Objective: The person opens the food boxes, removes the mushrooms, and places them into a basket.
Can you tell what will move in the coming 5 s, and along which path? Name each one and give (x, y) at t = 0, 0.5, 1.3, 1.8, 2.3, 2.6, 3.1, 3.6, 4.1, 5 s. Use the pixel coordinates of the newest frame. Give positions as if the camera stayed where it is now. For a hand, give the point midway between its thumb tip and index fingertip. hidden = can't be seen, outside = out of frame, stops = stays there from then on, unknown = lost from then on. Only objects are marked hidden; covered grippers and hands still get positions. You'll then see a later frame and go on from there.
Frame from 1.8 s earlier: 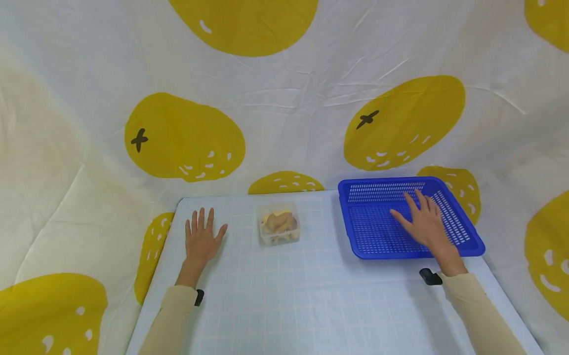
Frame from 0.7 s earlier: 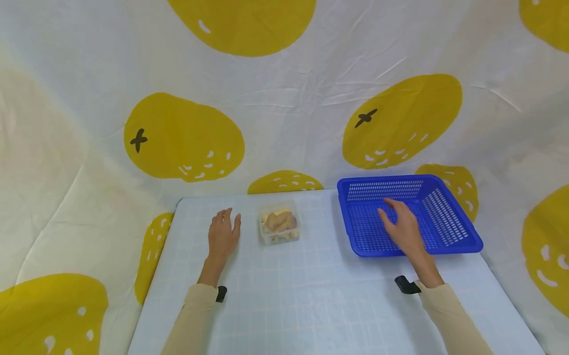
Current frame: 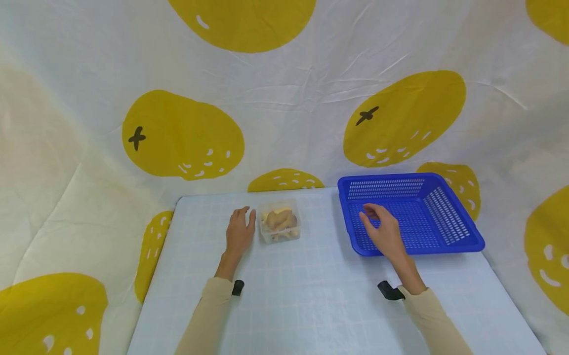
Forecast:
clear plastic hinged food box: (280, 222) (280, 222) (283, 226) (286, 230) stops
left hand: (250, 210) (260, 209) (263, 215) (266, 219) (270, 228) (272, 238) stops
right hand: (364, 213) (346, 218) (317, 233) (302, 245) (295, 249) (293, 248) (288, 248) (288, 247) (288, 247) (296, 234)

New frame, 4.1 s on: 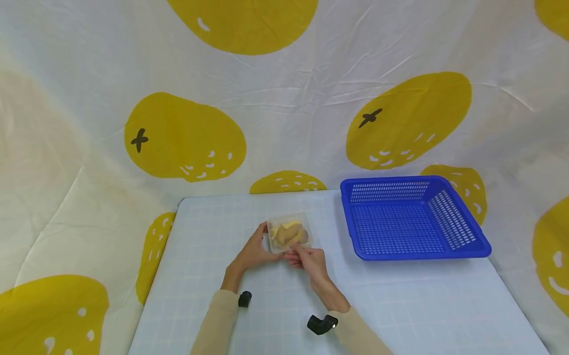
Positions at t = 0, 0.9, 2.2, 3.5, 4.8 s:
left hand: (276, 241) (276, 241) (265, 228) stops
right hand: (289, 250) (297, 237) (305, 221) (299, 194) (285, 237)

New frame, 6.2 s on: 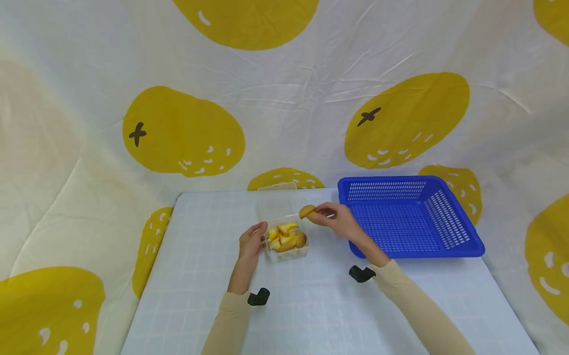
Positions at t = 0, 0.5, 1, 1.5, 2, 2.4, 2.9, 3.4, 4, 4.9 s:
brown mushroom with a flat cap: (311, 213) (340, 205) (357, 200) (359, 212) (354, 221) stops
right hand: (313, 216) (342, 204) (360, 197) (363, 211) (359, 225) (358, 230) (347, 213) (326, 209) (291, 229) (283, 236)

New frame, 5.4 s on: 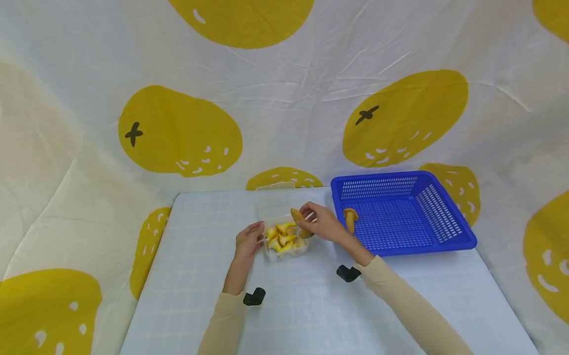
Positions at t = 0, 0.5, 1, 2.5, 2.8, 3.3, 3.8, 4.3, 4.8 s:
brown mushroom with a round cap: (301, 224) (325, 216) (351, 212) (366, 227) stops
right hand: (297, 220) (321, 211) (351, 205) (368, 218) (359, 213) (334, 207) (306, 214) (284, 225) (278, 231)

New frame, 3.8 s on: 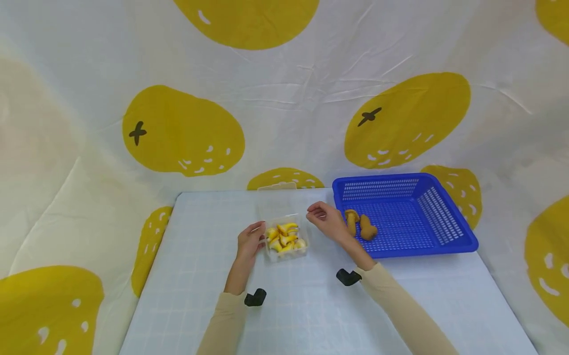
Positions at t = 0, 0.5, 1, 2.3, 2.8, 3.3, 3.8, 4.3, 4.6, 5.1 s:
small yellow mushroom with a wide cap: (287, 228) (287, 228) (282, 228) (321, 212) (349, 208) (375, 212) (384, 224) stops
right hand: (307, 214) (285, 225) (279, 231) (325, 211) (355, 207) (381, 213) (390, 225) (389, 228) (378, 221) (353, 211)

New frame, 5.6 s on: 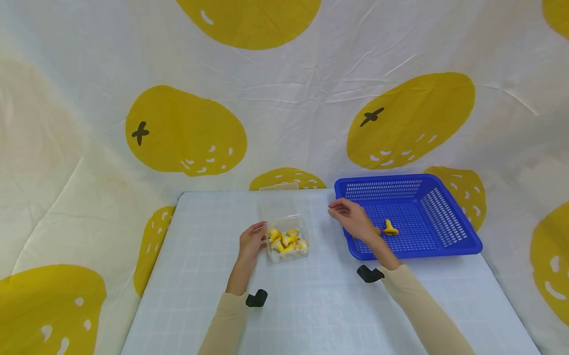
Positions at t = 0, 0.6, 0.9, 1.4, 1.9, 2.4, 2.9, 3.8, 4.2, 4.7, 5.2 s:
small yellow mushroom with a slim stem: (289, 241) (289, 241) (289, 241) (286, 241) (285, 239) (285, 236) (297, 224) (344, 200) (356, 197) (365, 198) (369, 208)
right hand: (329, 210) (295, 221) (283, 232) (281, 240) (280, 242) (282, 238) (296, 224) (345, 198) (357, 194) (366, 197) (372, 206)

